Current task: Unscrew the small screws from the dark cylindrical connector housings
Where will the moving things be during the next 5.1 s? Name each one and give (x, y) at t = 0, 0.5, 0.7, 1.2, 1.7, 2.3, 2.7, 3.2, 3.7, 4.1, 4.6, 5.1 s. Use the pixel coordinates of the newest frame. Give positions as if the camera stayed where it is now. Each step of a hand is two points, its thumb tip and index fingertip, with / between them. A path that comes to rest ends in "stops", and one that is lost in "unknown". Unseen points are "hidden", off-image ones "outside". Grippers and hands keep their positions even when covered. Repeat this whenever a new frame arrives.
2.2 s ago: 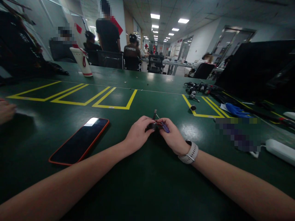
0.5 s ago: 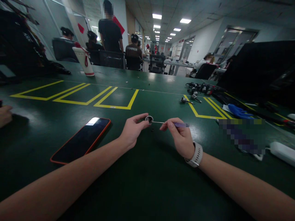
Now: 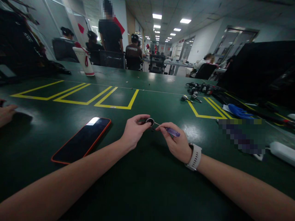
purple-handled screwdriver: (166, 129) (164, 135) (165, 137) (174, 137) (170, 123) (167, 125) (178, 122) (171, 135) (170, 137) (171, 133) (171, 132) (175, 119)
dark cylindrical connector housing with silver rim: (150, 123) (149, 124) (151, 126) (152, 131) (149, 125) (150, 125) (149, 125) (151, 126) (151, 128) (150, 128) (150, 128) (145, 124)
left hand: (153, 123)/(151, 116) (153, 123)/(151, 117) (154, 126)/(153, 120) (157, 131)/(156, 124) (151, 126)/(151, 119) (151, 126)/(151, 118) (150, 126)/(150, 118) (155, 127)/(152, 119) (154, 128)/(153, 120) (154, 127)/(153, 120) (154, 128)/(153, 121) (148, 124)/(147, 118)
right hand: (162, 130)/(158, 130) (159, 136)/(155, 135) (159, 137)/(156, 138) (166, 136)/(163, 140) (167, 121)/(165, 128) (162, 123)/(163, 132) (176, 117)/(174, 125) (163, 136)/(160, 138) (162, 138)/(159, 140) (163, 134)/(160, 137) (163, 134)/(160, 137) (172, 116)/(169, 122)

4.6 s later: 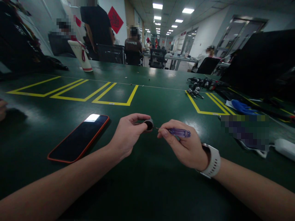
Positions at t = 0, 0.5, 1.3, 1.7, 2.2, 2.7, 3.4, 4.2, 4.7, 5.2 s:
purple-handled screwdriver: (171, 131) (175, 116) (168, 119) (169, 119) (171, 117) (177, 117) (169, 131) (170, 134) (170, 134) (182, 116)
dark cylindrical connector housing with silver rim: (148, 125) (143, 121) (147, 122) (151, 121) (149, 120) (151, 121) (153, 123) (153, 124) stops
left hand: (153, 125)/(152, 118) (146, 121)/(146, 115) (148, 122)/(148, 115) (151, 120)/(151, 114) (149, 120)/(150, 114) (152, 122)/(151, 115) (154, 123)/(155, 117) (154, 123)/(156, 118) (153, 123)/(157, 118) (159, 134)/(159, 119)
right hand: (162, 132)/(158, 136) (172, 113)/(169, 119) (165, 114)/(163, 120) (165, 115)/(164, 120) (167, 113)/(166, 118) (174, 114)/(169, 119) (161, 133)/(158, 134) (162, 136)/(159, 136) (162, 136)/(159, 137) (180, 111)/(177, 119)

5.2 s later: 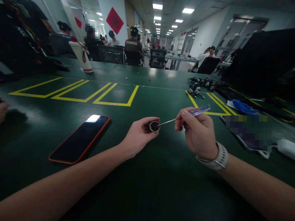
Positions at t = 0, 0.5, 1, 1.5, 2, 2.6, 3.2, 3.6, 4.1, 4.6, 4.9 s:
purple-handled screwdriver: (183, 117) (188, 123) (192, 137) (187, 138) (185, 147) (184, 127) (181, 109) (176, 107) (173, 111) (177, 105) (176, 107)
dark cylindrical connector housing with silver rim: (154, 126) (154, 132) (159, 137) (158, 140) (158, 139) (159, 133) (159, 115) (158, 116) (156, 114) (159, 110) (159, 110)
left hand: (160, 135)/(160, 119) (165, 137)/(160, 130) (168, 141)/(162, 141) (167, 141)/(161, 142) (166, 139)/(160, 141) (167, 135)/(163, 135) (167, 117)/(164, 117) (163, 116)/(161, 117) (161, 114)/(158, 115) (163, 110)/(162, 111) (164, 110)/(162, 111)
right hand: (181, 112)/(178, 119) (190, 108)/(189, 125) (185, 129)/(186, 143) (177, 130)/(179, 144) (174, 142)/(179, 153) (176, 120)/(177, 129) (173, 110)/(174, 111) (170, 108)/(170, 109) (169, 113)/(166, 111) (172, 105)/(171, 105) (171, 110)/(171, 106)

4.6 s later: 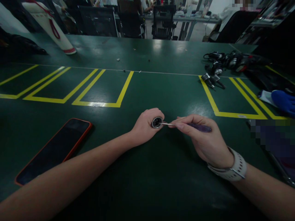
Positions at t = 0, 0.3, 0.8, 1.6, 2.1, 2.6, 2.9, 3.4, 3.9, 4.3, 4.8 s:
purple-handled screwdriver: (185, 126) (185, 136) (184, 130) (185, 133) (183, 131) (186, 136) (186, 133) (186, 136) (185, 131) (187, 139) (184, 147)
left hand: (163, 123)/(161, 125) (165, 124)/(161, 126) (164, 125)/(161, 128) (165, 125)/(161, 127) (164, 125)/(160, 128) (166, 125)/(161, 127) (167, 128)/(162, 130) (165, 128)/(162, 130) (165, 128)/(161, 130) (166, 125)/(160, 127) (165, 124)/(160, 127)
right hand: (177, 126)/(176, 125) (175, 136)/(174, 134) (176, 131)/(175, 130) (176, 134)/(175, 131) (176, 131)/(175, 130) (177, 138)/(176, 135) (177, 135)/(176, 132) (176, 136)/(175, 134) (179, 131)/(177, 130) (176, 140)/(174, 137) (175, 144)/(171, 143)

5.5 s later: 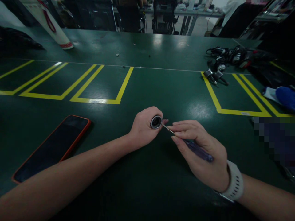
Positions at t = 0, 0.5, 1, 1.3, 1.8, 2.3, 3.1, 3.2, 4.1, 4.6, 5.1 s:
purple-handled screwdriver: (186, 141) (186, 143) (186, 141) (192, 139) (195, 142) (182, 137) (239, 87) (237, 89) (202, 101) (179, 109) (194, 104)
dark cylindrical connector housing with silver rim: (156, 122) (157, 123) (155, 121) (154, 121) (151, 121) (166, 133) (232, 95) (232, 95) (231, 91) (231, 87) (231, 87)
dark cylindrical connector housing with silver rim: (207, 73) (207, 73) (207, 73) (207, 73) (207, 73) (207, 73) (207, 73) (207, 73) (208, 65) (158, 94) (144, 109)
left hand: (167, 120)/(160, 123) (165, 120)/(160, 124) (167, 122)/(160, 124) (168, 122)/(160, 124) (171, 123)/(162, 124) (171, 142)/(177, 119) (168, 130)/(176, 113) (168, 130)/(176, 113) (167, 127)/(174, 114) (168, 115)/(165, 106) (163, 113)/(161, 110)
right hand: (176, 142)/(173, 138) (176, 143)/(171, 139) (176, 142)/(173, 140) (184, 136)/(179, 137) (189, 139)/(180, 140) (170, 143)/(170, 140) (235, 91)/(230, 93) (233, 92)/(229, 95) (208, 80)/(207, 77) (175, 112)/(171, 112) (184, 108)/(174, 99)

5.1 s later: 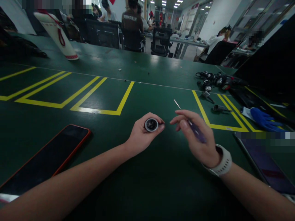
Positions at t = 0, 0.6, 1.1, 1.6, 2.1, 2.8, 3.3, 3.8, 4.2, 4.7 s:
purple-handled screwdriver: (189, 122) (181, 144) (182, 133) (184, 136) (183, 141) (184, 142) (184, 137) (184, 138) (184, 142) (183, 139)
dark cylindrical connector housing with silver rim: (151, 125) (155, 130) stops
left hand: (164, 127)/(162, 124) (163, 129)/(158, 133) (163, 131)/(160, 134) stops
right hand: (182, 125)/(174, 117) (172, 146)/(172, 147) (177, 133)/(179, 136) (177, 136)/(179, 139) (175, 140)/(177, 144) (175, 141)/(176, 144) (178, 137)/(181, 139) (177, 138)/(180, 140) (175, 142)/(176, 145) (176, 138)/(179, 140)

